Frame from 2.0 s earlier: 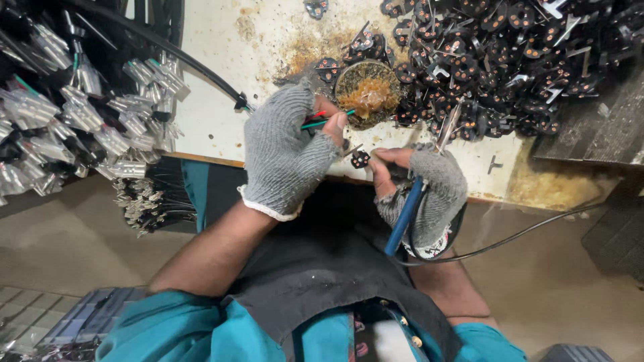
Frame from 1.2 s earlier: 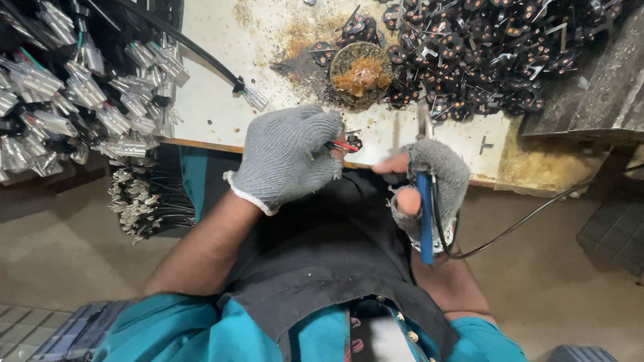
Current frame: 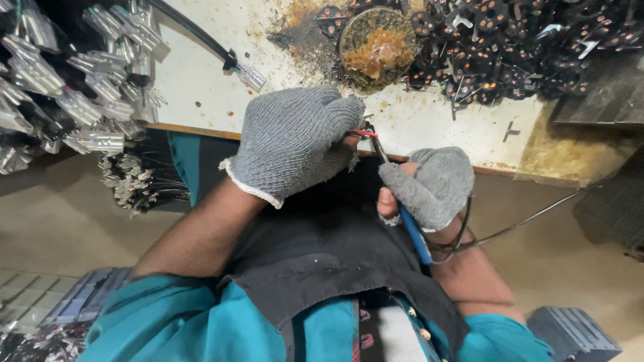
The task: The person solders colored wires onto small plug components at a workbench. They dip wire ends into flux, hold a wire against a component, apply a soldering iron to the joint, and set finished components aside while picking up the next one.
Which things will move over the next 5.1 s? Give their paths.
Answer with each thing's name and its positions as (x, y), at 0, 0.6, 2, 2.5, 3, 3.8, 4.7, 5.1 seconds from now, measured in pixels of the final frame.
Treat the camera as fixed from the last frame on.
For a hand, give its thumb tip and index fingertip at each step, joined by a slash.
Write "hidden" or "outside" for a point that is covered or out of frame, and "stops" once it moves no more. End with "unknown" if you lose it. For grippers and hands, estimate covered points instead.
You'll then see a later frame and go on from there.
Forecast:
blue-handled soldering iron: (401, 204) (407, 212) (431, 183) (437, 164) (459, 167) (441, 172) (471, 166) (473, 155)
black cable with red and green wires: (356, 133) (354, 135) (356, 142) (356, 140) (360, 153) (347, 163) (320, 88) (334, 71)
small round black plug component: (367, 130) (367, 130) (367, 130) (365, 133) (371, 147) (368, 118) (320, 9) outside
left hand: (352, 144)/(348, 121) (351, 145)/(351, 117) (349, 152)/(347, 127) (352, 155)/(347, 128) (357, 161)/(350, 150) (350, 174)/(357, 146) (344, 92)/(328, 88) (358, 73)/(339, 72)
right hand: (381, 186)/(384, 176) (386, 190)/(389, 175) (405, 170)/(437, 129) (374, 150)/(433, 124) (386, 159)/(404, 146) (374, 169)/(420, 152) (412, 136)/(429, 140) (410, 127)/(419, 130)

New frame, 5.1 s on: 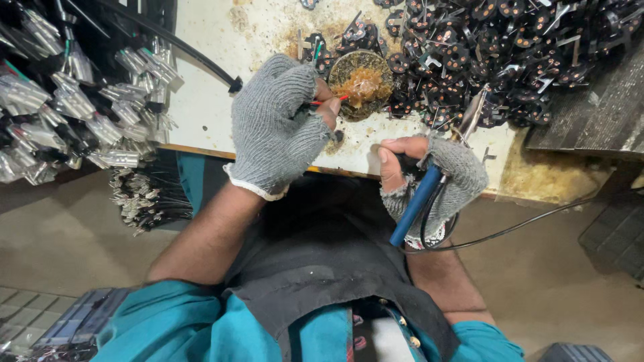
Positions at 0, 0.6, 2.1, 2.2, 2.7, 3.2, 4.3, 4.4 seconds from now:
blue-handled soldering iron: (436, 173) (424, 197) (387, 187) (389, 195) (382, 229) (376, 220) (375, 226) (375, 230)
black cable with red and green wires: (316, 103) (296, 175) (328, 165) stops
small round black plug component: (315, 44) (328, 146) (345, 165) (345, 166) (337, 162) stops
left hand: (336, 105)/(320, 103) (317, 193)/(305, 182) (339, 171)/(332, 154) (337, 172)/(331, 158) (330, 168)/(325, 152) (327, 161)/(326, 146) stops
right hand: (383, 149)/(390, 151) (366, 178)/(381, 165) (338, 179)/(355, 154) (342, 195)/(360, 159) (356, 214)/(362, 196) (357, 207)/(355, 194) (355, 211)/(353, 200) (353, 211)/(352, 199)

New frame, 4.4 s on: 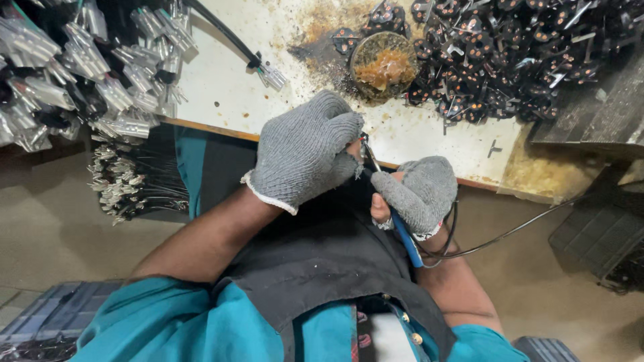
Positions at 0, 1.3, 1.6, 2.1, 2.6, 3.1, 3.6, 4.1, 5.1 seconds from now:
blue-handled soldering iron: (394, 212) (415, 169) (415, 159) (391, 202) (432, 182) (455, 184) (432, 203) (418, 177) (487, 255)
black cable with red and green wires: (354, 141) (351, 147) (350, 150) (355, 150) (359, 147) (353, 166) hidden hidden hidden
small round black plug component: (363, 139) (361, 145) (360, 148) (366, 148) (374, 148) (401, 160) hidden hidden hidden
small round black plug component: hidden (381, 138) (390, 124) (386, 127) (392, 131) stops
black cable with clear-sleeved terminals: (217, 25) (217, 25) (217, 25) (217, 25) (217, 25) (217, 25) (217, 25) (217, 25) (336, 213)
left hand: (357, 141)/(358, 125) (354, 148)/(354, 133) (353, 153)/(353, 136) (356, 152)/(355, 139) (361, 159)/(355, 141) (338, 185)/(341, 150) (514, 3)/outside (256, 87)/outside (286, 247)/(300, 236)
right hand: (371, 194)/(373, 181) (389, 144)/(402, 136) (387, 134)/(408, 119) (378, 163)/(377, 162) (379, 161)/(397, 147) (385, 176)/(405, 145) (411, 158)/(415, 154) (387, 153)/(393, 149) (424, 240)/(458, 217)

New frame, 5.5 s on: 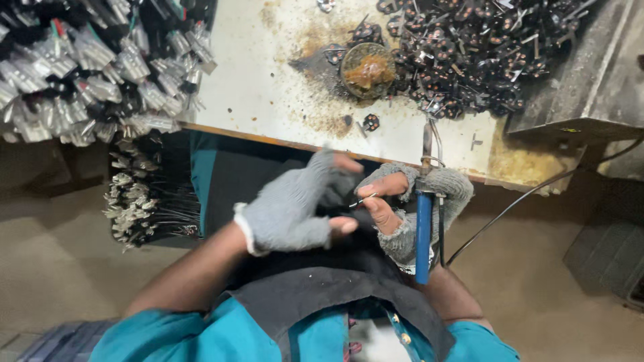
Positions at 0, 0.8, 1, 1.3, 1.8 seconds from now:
blue-handled soldering iron: (425, 201) (439, 189) (437, 187) (429, 183) (422, 134)
black cable with clear-sleeved terminals: (347, 206) (353, 189) (354, 180) (350, 174) (323, 67)
left hand: (348, 228)/(348, 178) (370, 205)/(358, 190) (369, 195)/(360, 177) (364, 185)/(354, 168) (343, 75)/(332, 71)
right hand: (371, 196)/(373, 193) (377, 192)/(395, 177) (379, 189)/(407, 166) (372, 181)/(380, 177) (385, 116)/(410, 108)

